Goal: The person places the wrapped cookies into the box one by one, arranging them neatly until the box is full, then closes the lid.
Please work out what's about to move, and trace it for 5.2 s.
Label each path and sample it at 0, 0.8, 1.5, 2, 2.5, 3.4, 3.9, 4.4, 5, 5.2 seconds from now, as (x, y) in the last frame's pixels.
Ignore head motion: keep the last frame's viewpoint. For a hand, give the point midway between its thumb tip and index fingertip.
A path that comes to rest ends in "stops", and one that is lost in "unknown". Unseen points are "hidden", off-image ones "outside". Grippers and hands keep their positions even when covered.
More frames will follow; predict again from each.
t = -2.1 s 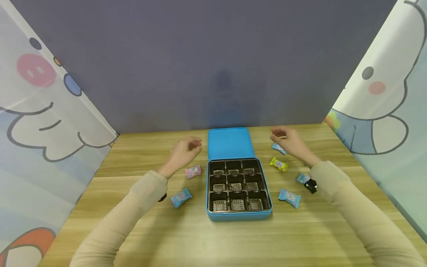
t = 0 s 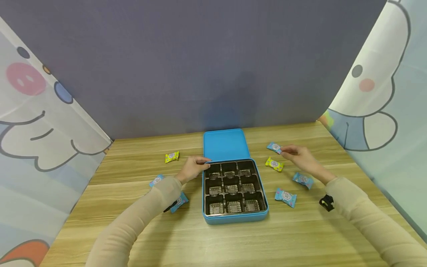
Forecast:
right hand: (284, 152) (290, 146) (286, 141) (284, 140) (280, 142) (277, 148) stops

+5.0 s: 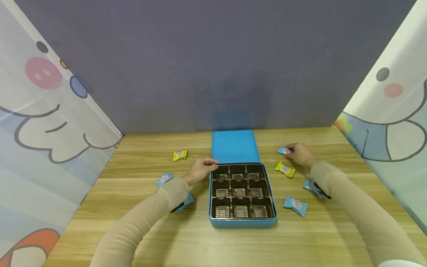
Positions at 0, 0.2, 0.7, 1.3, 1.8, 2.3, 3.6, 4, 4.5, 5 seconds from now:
blue wrapped cookie: (285, 151) (285, 151) (285, 151) (288, 145) (288, 145) (285, 144) (279, 145) (277, 146) (271, 148) (265, 150)
right hand: (288, 152) (288, 152) (288, 152) (291, 147) (290, 146) (288, 145) (281, 146) (279, 147) (273, 149) (267, 151)

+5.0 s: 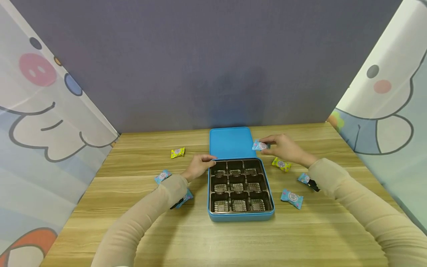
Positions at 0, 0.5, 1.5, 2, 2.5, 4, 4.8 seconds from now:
blue wrapped cookie: (260, 146) (255, 149) (245, 154) (238, 153) (230, 157) (221, 169) (222, 171)
right hand: (262, 147) (255, 151) (245, 156) (237, 156) (229, 160) (219, 172) (217, 171)

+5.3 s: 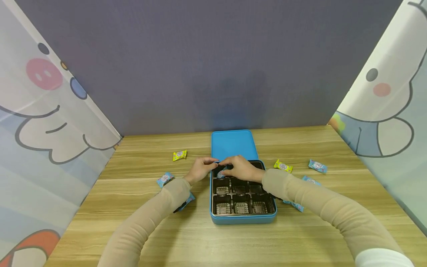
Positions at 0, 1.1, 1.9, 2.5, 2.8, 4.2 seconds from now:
right hand: (219, 171) (244, 158) (270, 154) (281, 159) (283, 162) (286, 169)

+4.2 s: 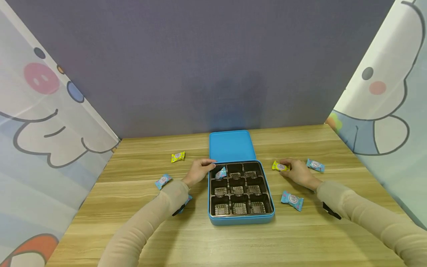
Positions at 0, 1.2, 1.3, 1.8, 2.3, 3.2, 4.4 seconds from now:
yellow wrapped cookie: (280, 166) (280, 160) (280, 159) (277, 156) (274, 151) (263, 149) (251, 156)
right hand: (284, 169) (283, 163) (284, 162) (281, 158) (278, 152) (265, 149) (252, 157)

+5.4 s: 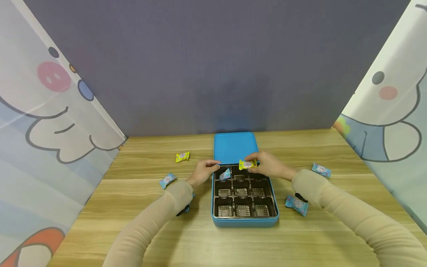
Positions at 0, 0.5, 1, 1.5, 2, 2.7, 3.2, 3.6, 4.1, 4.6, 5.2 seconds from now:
yellow wrapped cookie: (247, 165) (243, 168) (241, 171) (239, 172) (238, 176) stops
right hand: (247, 167) (242, 170) (241, 173) (239, 174) (236, 175) (237, 174) (246, 166) (254, 162) (266, 160) (284, 156) (302, 154)

